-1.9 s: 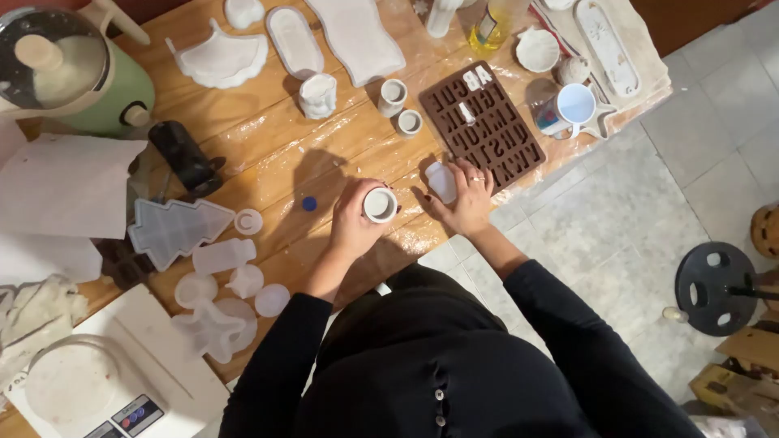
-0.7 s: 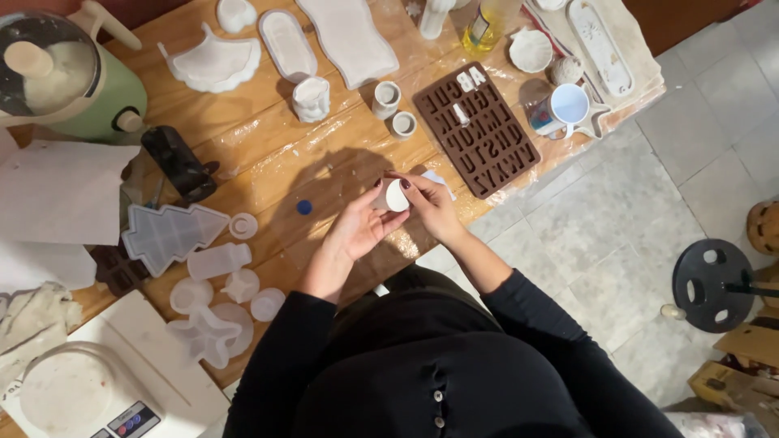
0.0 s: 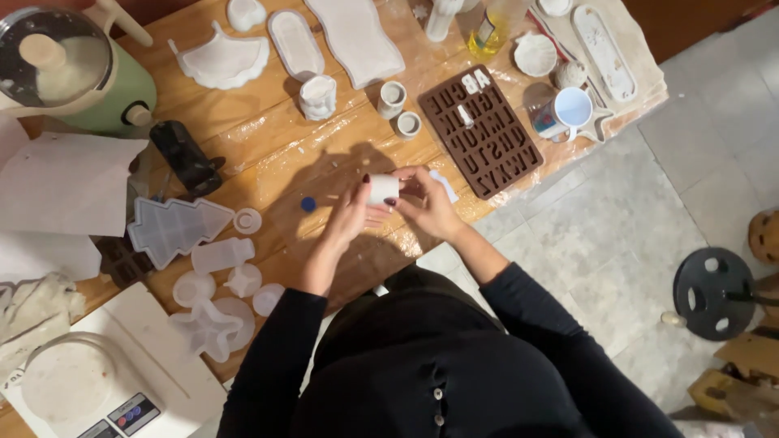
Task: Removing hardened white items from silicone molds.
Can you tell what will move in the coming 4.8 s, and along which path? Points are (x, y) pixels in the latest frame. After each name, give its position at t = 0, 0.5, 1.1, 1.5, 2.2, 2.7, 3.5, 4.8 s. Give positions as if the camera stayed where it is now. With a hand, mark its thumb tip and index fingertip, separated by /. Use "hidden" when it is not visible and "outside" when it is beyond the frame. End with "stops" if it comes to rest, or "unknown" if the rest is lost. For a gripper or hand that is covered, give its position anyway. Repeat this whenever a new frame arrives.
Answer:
white cast cylindrical jar: (382, 190) (390, 203) (381, 193) (381, 199) (338, 239) (398, 223) (386, 211) (543, 100)
left hand: (368, 181)/(380, 187) (389, 218)/(385, 177) (395, 206)/(377, 187) (394, 210)/(371, 186) (344, 250)/(318, 222) (406, 234)/(399, 198) (388, 224)/(378, 191) (363, 248)/(355, 237)
right hand: (391, 201)/(391, 177) (392, 198)/(407, 169) (392, 203)/(391, 176) (405, 201)/(406, 177) (372, 249)/(363, 212) (391, 237)/(389, 219) (400, 223)/(395, 194) (523, 81)/(546, 24)

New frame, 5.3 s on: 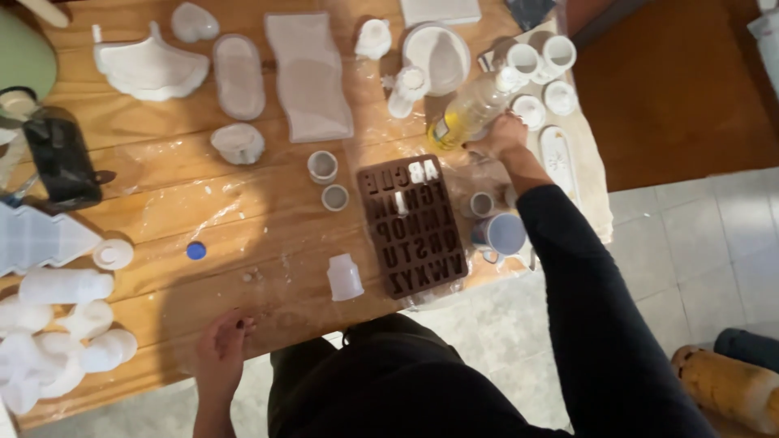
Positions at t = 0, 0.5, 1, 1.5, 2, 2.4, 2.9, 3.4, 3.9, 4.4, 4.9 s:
translucent silicone jar mold: (344, 277) (344, 277) (344, 277) (344, 277) (352, 271) (357, 266) (364, 259) (302, 292) (274, 262) (271, 240) (282, 251)
small white cast jar: (323, 167) (323, 167) (327, 169) (471, 177) (511, 177) (494, 167) stops
short white cast cup: (335, 197) (334, 201) (517, 161) (506, 160) (513, 156) stops
left hand: (239, 327)/(241, 313) (311, 195)/(305, 164) (333, 183)/(329, 155) (471, 190)/(483, 152) (509, 188)/(523, 142) (459, 205)/(465, 190) (213, 317)/(223, 322) (283, 279)/(293, 263) (280, 282)/(274, 232) (257, 200)/(281, 209) (261, 190)/(259, 199)
right hand: (468, 149)/(501, 111) (327, 218)/(346, 193) (505, 170)/(523, 157) (511, 161)/(521, 151) (579, 215)/(582, 203) (490, 223)/(492, 210) (345, 277)/(381, 247) (306, 286)/(303, 272) (270, 270)/(278, 238) (257, 274)/(294, 259) (281, 262)/(282, 262)

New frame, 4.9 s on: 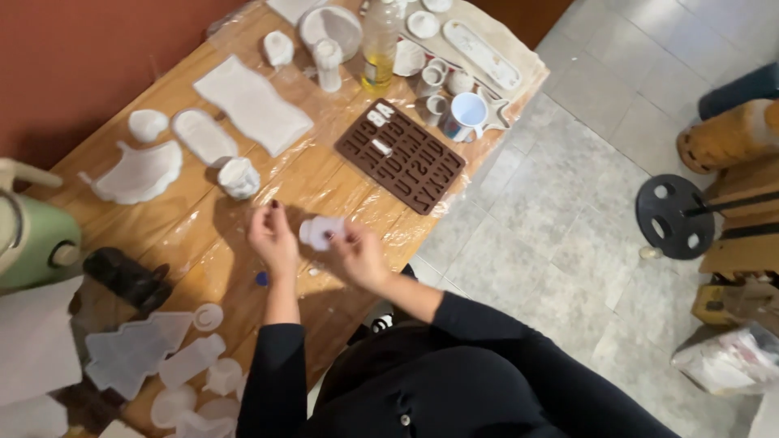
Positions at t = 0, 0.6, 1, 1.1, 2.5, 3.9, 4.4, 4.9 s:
translucent silicone jar mold: (323, 232) (296, 221) (308, 223) (298, 226) (327, 242) (371, 254) (349, 254) (354, 236)
left hand: (278, 204)/(281, 214) (268, 197)/(268, 202) (283, 202)/(293, 204) (279, 203)/(285, 203) (279, 212)/(291, 224) (341, 270)/(332, 245) (308, 226)/(325, 227) (301, 260)/(285, 238)
right hand: (328, 240)/(328, 241) (307, 249)/(298, 231) (313, 252)/(303, 247) (323, 258)/(317, 252) (327, 255)/(329, 255) (347, 229)/(346, 238) (356, 259)/(347, 251) (340, 253)/(340, 243)

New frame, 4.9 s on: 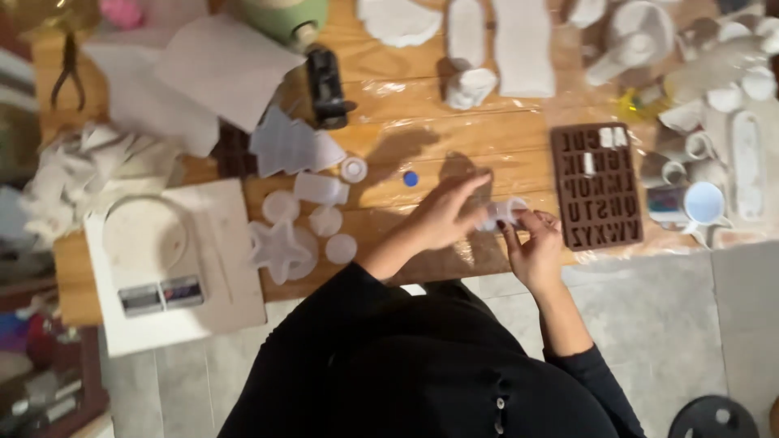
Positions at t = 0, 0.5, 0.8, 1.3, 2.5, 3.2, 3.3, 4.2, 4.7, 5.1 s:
translucent silicone jar mold: (505, 215) (507, 217) (499, 214) (318, 217) (294, 228) stops
heart-shaped silicone mold with white cast: outside outside outside outside outside outside outside (511, 185) (504, 185) (503, 185)
left hand: (480, 202)/(479, 172) (495, 229)/(495, 224) (497, 228)/(487, 182) (329, 229)/(297, 196) (416, 242)/(415, 223) (396, 230)/(397, 221) (401, 214)/(402, 204) (505, 198)/(502, 168) (519, 203)/(512, 165) (519, 206)/(516, 167)
right hand: (502, 224)/(512, 217) (505, 216)/(505, 208) (500, 209)/(500, 208) (459, 206)/(456, 195) outside outside outside (558, 217)/(557, 194) (539, 204)/(535, 183) (540, 204)/(534, 185)

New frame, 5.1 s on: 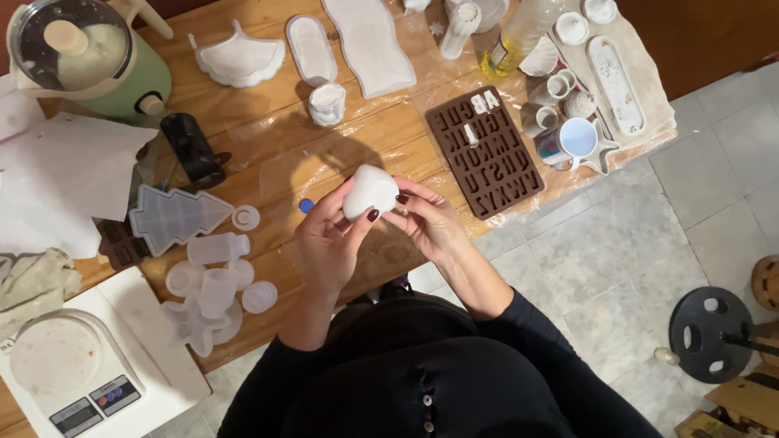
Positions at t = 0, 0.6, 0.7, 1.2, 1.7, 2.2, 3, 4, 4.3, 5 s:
heart-shaped silicone mold with white cast: (370, 192) (368, 194) (366, 195) (361, 200) (358, 201) (360, 203) (358, 203) (370, 201) (367, 204) (366, 214)
left hand: (371, 213)/(355, 178) (367, 215)/(354, 180) (365, 215)/(354, 180) (358, 214)/(351, 184) (356, 217)/(351, 187) (356, 218)/(351, 188) (358, 218)/(354, 188) (353, 196)/(349, 186) (350, 197)/(348, 190) (357, 201)/(352, 192)
right hand: (405, 198)/(396, 183) (404, 199)/(393, 185) (402, 200)/(392, 186) (395, 201)/(385, 192) (391, 203)/(386, 194) (391, 203)/(384, 193) (385, 198)/(376, 195) (382, 204)/(379, 184) (381, 202)/(377, 186) (379, 199)/(377, 193)

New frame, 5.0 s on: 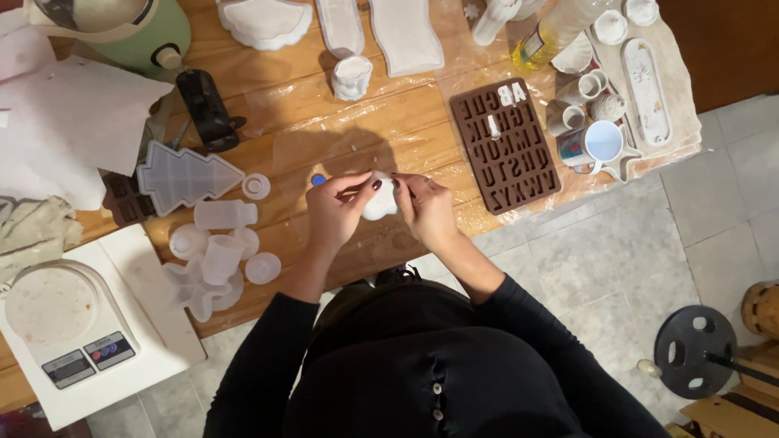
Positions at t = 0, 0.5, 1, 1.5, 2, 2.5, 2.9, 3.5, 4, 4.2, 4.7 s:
heart-shaped silicone mold with white cast: (380, 196) (384, 194) (383, 186) (380, 164) (399, 173) (400, 177) (396, 172) (402, 178) (399, 178) (399, 177) (404, 173)
left hand: (374, 182)/(369, 171) (367, 181)/(363, 182) (367, 170)/(363, 170) (372, 168)/(369, 150) (392, 186)/(387, 157) (384, 173)/(382, 158) (390, 179)/(385, 159) (381, 175)/(384, 163) (384, 175)/(383, 161) (379, 172)/(379, 166) (388, 174)/(381, 158)
right hand: (397, 183)/(396, 176) (406, 177)/(407, 176) (408, 171)/(405, 170) (399, 185)/(404, 164) (410, 177)/(409, 153) (414, 175)/(413, 155) (404, 193)/(402, 168) (403, 195)/(403, 173) (405, 197)/(402, 171) (402, 196)/(400, 171) (413, 190)/(407, 163)

